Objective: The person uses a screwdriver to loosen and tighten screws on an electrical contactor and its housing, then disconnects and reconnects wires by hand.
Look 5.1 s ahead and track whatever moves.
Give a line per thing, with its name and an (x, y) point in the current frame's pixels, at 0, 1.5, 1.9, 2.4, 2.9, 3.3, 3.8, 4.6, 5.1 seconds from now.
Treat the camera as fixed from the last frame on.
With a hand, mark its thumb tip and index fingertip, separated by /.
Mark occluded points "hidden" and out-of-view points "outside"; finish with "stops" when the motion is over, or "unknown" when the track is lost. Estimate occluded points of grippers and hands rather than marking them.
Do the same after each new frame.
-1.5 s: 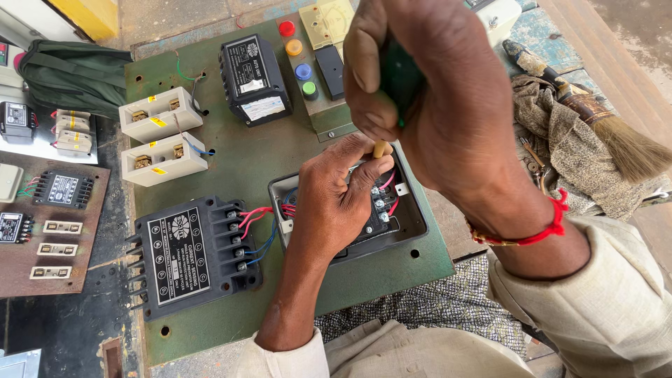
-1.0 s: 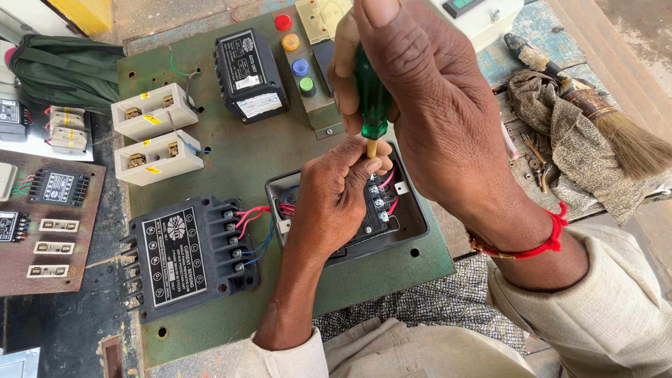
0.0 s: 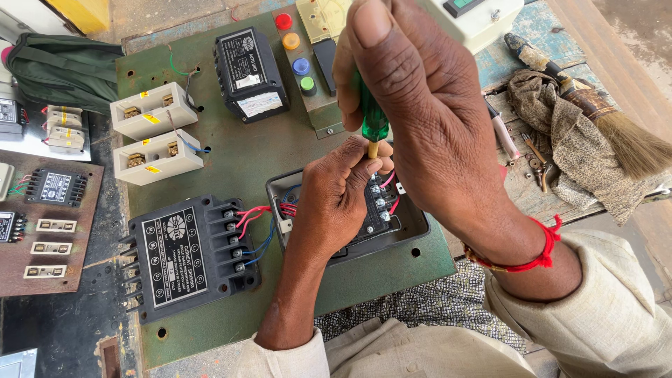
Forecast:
green-handled screwdriver: (374, 113) (389, 118) (349, 118) (333, 110) stops
left hand: (382, 157)/(387, 152) (388, 158)/(378, 132) (400, 145)/(375, 131) (393, 141)/(371, 141) stops
right hand: (397, 40)/(360, 104) (414, 1)/(361, 106) (392, 101)/(391, 119) (393, 181)/(386, 170) (404, 183)/(400, 167) (396, 197)/(389, 181) (395, 189)/(396, 171) (402, 220)/(398, 200) (401, 219)/(398, 203)

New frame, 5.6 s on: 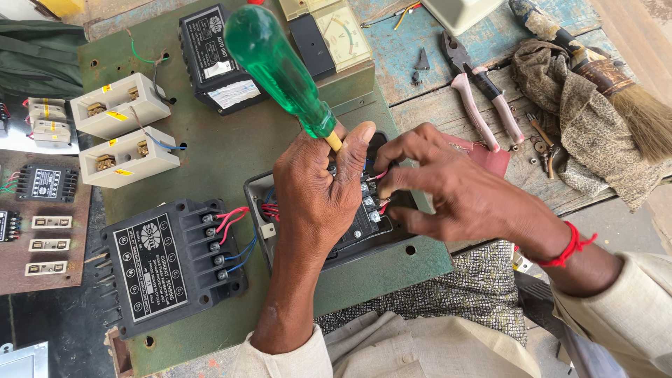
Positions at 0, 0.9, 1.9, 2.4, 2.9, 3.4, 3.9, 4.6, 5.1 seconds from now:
green-handled screwdriver: (298, 97) (301, 86) (440, 118) (431, 164) (444, 177) (449, 191) (439, 199) (436, 200) (440, 211)
left hand: (371, 133)/(353, 138) (370, 136)/(354, 144) (429, 200)/(416, 183) (414, 211)/(405, 186) (396, 214)/(402, 191) (395, 222)/(402, 204) (392, 224)/(400, 208) (390, 217)/(400, 209) (393, 224)/(401, 214)
right hand: (394, 220)/(386, 200) (399, 213)/(398, 198) (429, 169)/(478, 29) (415, 197)/(462, 113) (419, 205)/(444, 168) (423, 218)/(460, 188) (416, 225)/(432, 195) (449, 143)/(434, 209) (444, 162)/(440, 212)

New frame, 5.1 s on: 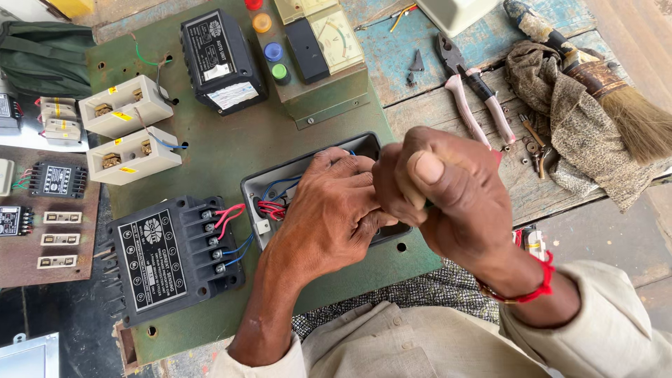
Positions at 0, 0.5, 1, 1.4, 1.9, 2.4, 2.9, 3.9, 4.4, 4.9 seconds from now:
green-handled screwdriver: (428, 205) (437, 179) (427, 184) (407, 190) (429, 200) (421, 195) (409, 185) (428, 173) (424, 171) (410, 185)
left hand: (386, 218)/(393, 209) (395, 211)/(392, 201) (384, 211)/(390, 206) (387, 212)/(391, 195) (376, 218)/(386, 212) (379, 213)/(384, 202) stops
right hand: (426, 157)/(427, 205) (463, 121)/(432, 169) (442, 138)/(415, 184) (425, 137)/(403, 183) (434, 142)/(428, 202) (425, 149)/(418, 215) (418, 132)/(402, 186) (435, 114)/(410, 192) (428, 101)/(409, 190) (458, 111)/(422, 182)

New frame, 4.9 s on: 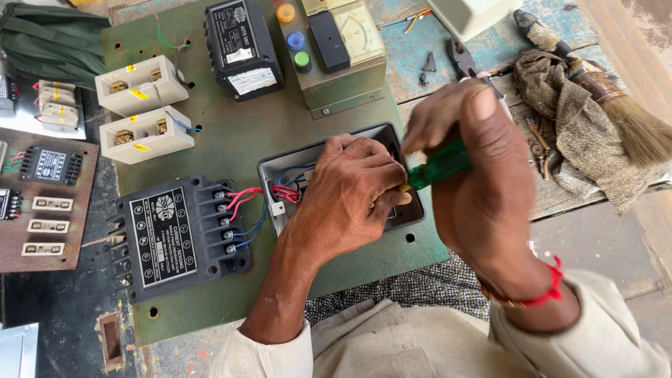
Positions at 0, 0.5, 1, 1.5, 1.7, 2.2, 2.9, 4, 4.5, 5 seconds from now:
green-handled screwdriver: (436, 168) (450, 165) (441, 158) (460, 154) (451, 158) (442, 163) (592, 52) (450, 95) (443, 98) (439, 100)
left hand: (402, 198)/(401, 189) (402, 200)/(408, 200) (399, 197)/(408, 187) (406, 197)/(406, 182) (399, 213)/(397, 158) (384, 225)/(363, 135) (377, 230)/(359, 140) (398, 155)/(404, 141) (397, 155)/(409, 135) (403, 154)/(412, 132)
right hand: (499, 90)/(454, 161) (467, 91)/(447, 182) (486, 95)/(427, 166) (489, 88)/(451, 163) (496, 89)/(440, 156) (478, 96)/(445, 154) outside/(587, 54) outside/(449, 84) (477, 11)/(435, 86) (471, 22)/(432, 97)

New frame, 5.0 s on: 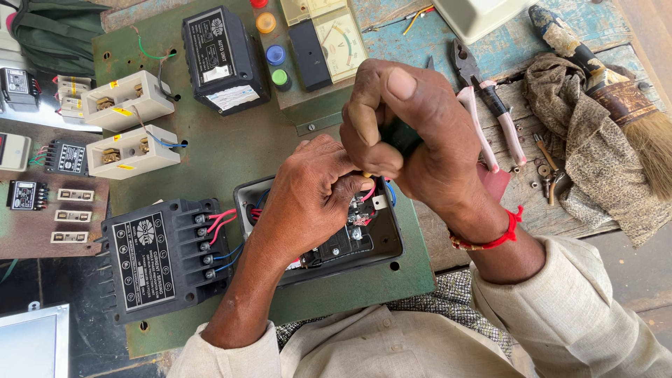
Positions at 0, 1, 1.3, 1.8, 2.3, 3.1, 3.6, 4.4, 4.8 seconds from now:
green-handled screwdriver: (397, 139) (388, 137) (391, 143) (389, 148) (381, 155) (378, 135) (395, 130) (382, 147) (401, 141)
left hand: (370, 183)/(378, 162) (368, 179)/(372, 163) (365, 181)/(372, 165) (374, 186)/(369, 174) (367, 184)/(366, 172) (362, 179)/(364, 166) (363, 178)/(365, 169) (370, 183)/(366, 174) (371, 181)/(374, 172)
right hand: (406, 75)/(380, 143) (399, 43)/(369, 122) (413, 64)/(381, 138) (415, 76)/(379, 148) (394, 88)/(373, 153) (394, 48)/(363, 152) (431, 51)/(376, 139) (378, 59)/(372, 175) (441, 59)/(389, 161)

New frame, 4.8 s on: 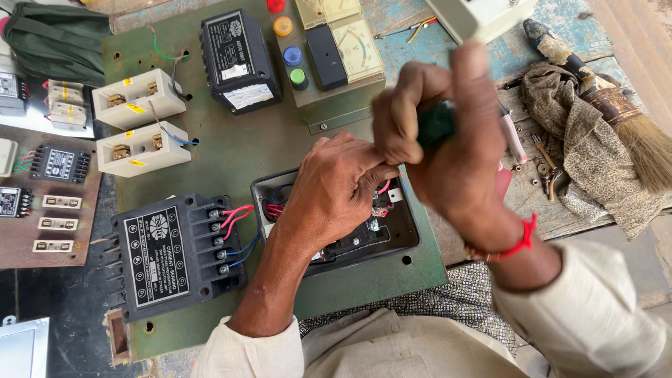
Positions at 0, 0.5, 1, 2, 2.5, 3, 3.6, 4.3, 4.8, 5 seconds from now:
green-handled screwdriver: (428, 128) (412, 134) (423, 132) (411, 143) (428, 135) (434, 120) (570, 128) (491, 178) (466, 177) (448, 173)
left hand: (392, 171)/(395, 163) (385, 168)/(391, 166) (378, 243)/(357, 165) (371, 247)/(351, 163) stops
right hand: (482, 41)/(421, 143) (459, 60)/(406, 142) (444, 72)/(426, 148) (427, 62)/(400, 127) (444, 65)/(416, 134) (459, 40)/(421, 118) (670, 52)/(572, 121) (535, 103)/(475, 172) (494, 106)/(455, 165) (475, 103)/(442, 156)

